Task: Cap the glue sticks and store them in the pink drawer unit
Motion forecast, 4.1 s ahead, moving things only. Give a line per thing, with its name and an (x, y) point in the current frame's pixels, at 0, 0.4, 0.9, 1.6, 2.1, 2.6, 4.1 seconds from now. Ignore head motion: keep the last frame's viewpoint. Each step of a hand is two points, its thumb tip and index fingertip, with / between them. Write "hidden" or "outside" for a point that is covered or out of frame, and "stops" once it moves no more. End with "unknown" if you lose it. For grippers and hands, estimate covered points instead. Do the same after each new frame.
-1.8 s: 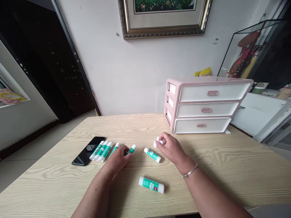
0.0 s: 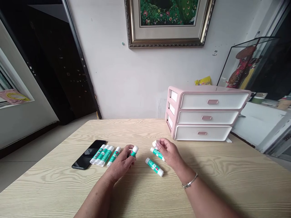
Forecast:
green and white glue stick: (114, 156) (114, 156) (114, 156) (114, 156) (114, 156) (117, 150) (112, 156)
green and white glue stick: (133, 154) (139, 156) (139, 157) (132, 155) (127, 153) (122, 155) (120, 154)
green and white glue stick: (158, 154) (158, 154) (158, 154) (158, 154) (158, 154) (158, 154) (135, 153)
white glue stick cap: (155, 144) (145, 151) (142, 155) (134, 151) (129, 150) (125, 151) (121, 150)
left hand: (135, 158)/(136, 151) (137, 162)/(141, 160) (138, 164)/(143, 162) (131, 148)/(127, 160) (133, 150)/(128, 158) (123, 156)/(120, 156) (139, 150)/(141, 151)
right hand: (156, 143)/(154, 143) (148, 150)/(145, 149) (145, 155)/(142, 153) (159, 142)/(155, 143) (166, 137)/(163, 139) (164, 138)/(161, 142) (152, 149)/(149, 149)

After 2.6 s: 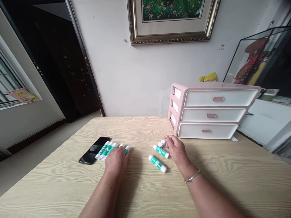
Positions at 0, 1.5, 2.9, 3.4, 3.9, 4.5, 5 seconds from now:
green and white glue stick: (121, 147) (116, 152) stops
green and white glue stick: (161, 151) (139, 149) (143, 155) (141, 154) (131, 155) (132, 152) (128, 150)
white glue stick cap: (160, 145) hidden (148, 149) (145, 152) (139, 150) (134, 148) (130, 148)
left hand: (127, 152)/(124, 153) (142, 147)/(144, 148) (144, 159)/(147, 158) (146, 152)/(144, 160) (135, 146)/(132, 159) (134, 152)/(130, 154) (130, 150)/(129, 148)
right hand: (167, 136)/(164, 139) (155, 146)/(152, 146) (150, 151)/(147, 146) (147, 156)/(145, 147) (157, 145)/(153, 144) (168, 138)/(165, 137) (163, 144)/(161, 139)

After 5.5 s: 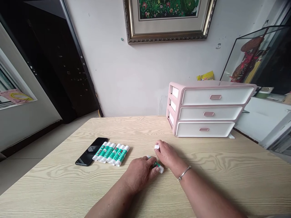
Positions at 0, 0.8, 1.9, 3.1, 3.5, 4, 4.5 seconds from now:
green and white glue stick: (117, 154) (117, 154) (117, 154) (117, 154) (117, 154) (117, 154) (125, 158)
green and white glue stick: (122, 156) (122, 156) (122, 156) (122, 156) (122, 156) (122, 156) (130, 158)
green and white glue stick: (156, 165) (142, 151) (136, 146) (143, 153) (138, 156) (134, 157) (146, 157)
white glue stick cap: (157, 147) (154, 144) (152, 147) (148, 149) (142, 152) (136, 153) (149, 148)
left hand: (159, 167)/(157, 163) (145, 152)/(145, 145) (136, 147)/(133, 143) (147, 157)/(150, 151) (140, 148)/(139, 163) (136, 149)/(135, 162) (133, 143)/(133, 146)
right hand: (157, 149)/(156, 146) (154, 143)/(154, 141) (153, 145)/(152, 144) (148, 151)/(146, 145) (149, 154)/(147, 144) (148, 154)/(145, 150) (146, 151)/(148, 154)

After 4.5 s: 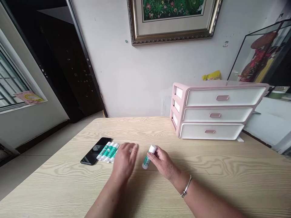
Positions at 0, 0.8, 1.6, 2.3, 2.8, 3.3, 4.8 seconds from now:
green and white glue stick: (104, 151) hidden (124, 162) (125, 165) stops
green and white glue stick: (108, 151) hidden (129, 165) stops
green and white glue stick: (112, 153) hidden (135, 168) stops
green and white glue stick: (126, 157) (133, 161) (147, 163) stops
green and white glue stick: (133, 158) (139, 162) (153, 161) (153, 161) (153, 161) (153, 161) (171, 141)
green and white glue stick: (148, 158) (150, 158) (157, 159) (158, 160) (158, 160) (158, 160) (173, 141)
white glue stick cap: (130, 149) (136, 153) (146, 153) stops
white glue stick cap: (135, 150) (141, 153) (151, 152) (151, 152) (151, 152) (151, 152) (166, 137)
white glue stick cap: (152, 150) (147, 154) (155, 151) (156, 150) (156, 150) (156, 150) hidden
white bottom drawer with pink handle: (210, 131) (210, 131) (210, 131) (210, 132) (209, 132) (222, 148) (227, 150)
left hand: (135, 144)/(136, 147) (132, 151)/(126, 145) (131, 168)/(131, 156) (131, 167)/(130, 159) stops
right hand: (149, 152)/(151, 156) (147, 158)/(148, 156) (159, 160)/(156, 154) (208, 133)/(207, 135) (206, 129)/(203, 132) (218, 144)/(218, 148) (173, 145)/(167, 131)

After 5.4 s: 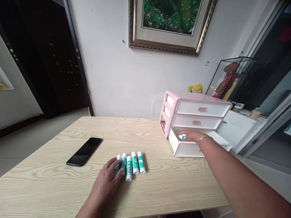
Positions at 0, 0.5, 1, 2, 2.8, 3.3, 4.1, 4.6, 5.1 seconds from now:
green and white glue stick: (117, 165) (117, 165) (117, 165) (117, 165) (117, 165) (117, 165) (124, 166) (140, 156) (183, 133)
green and white glue stick: (123, 164) (123, 164) (123, 164) (123, 164) (123, 164) (123, 164) (127, 161) (143, 155) (187, 132)
green and white glue stick: (129, 168) (129, 168) (131, 163) (144, 155) (181, 135) hidden hidden hidden hidden
left hand: (121, 168)/(122, 161) (121, 168)/(122, 161) (121, 168)/(122, 162) (122, 170)/(123, 164) (122, 170)/(123, 164) (122, 170)/(123, 162) (119, 175)/(125, 161) (121, 173)/(125, 169) (122, 172)/(125, 170)
right hand: (182, 134)/(182, 132) (167, 135)/(167, 132) (131, 170)/(131, 157) (149, 157)/(145, 152) (185, 142)/(181, 139) (173, 137)/(171, 134) (127, 165)/(126, 160) (144, 160)/(142, 152) (186, 138)/(182, 134)

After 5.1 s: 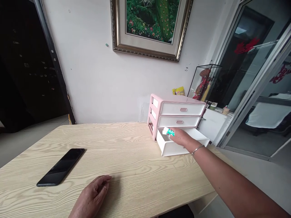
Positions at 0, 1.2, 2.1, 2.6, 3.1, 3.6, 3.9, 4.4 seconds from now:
white bottom drawer with pink handle: (186, 147) (184, 143) (176, 135) stops
left hand: (108, 182)/(112, 179) (109, 183)/(113, 180) (109, 181)/(114, 179) (111, 155)/(109, 138) (105, 136)/(103, 107) (106, 132)/(100, 106) (107, 133)/(100, 106) (105, 137)/(100, 110)
right hand: (171, 138)/(168, 133) (171, 144)/(184, 138) (167, 138)/(176, 133) unknown

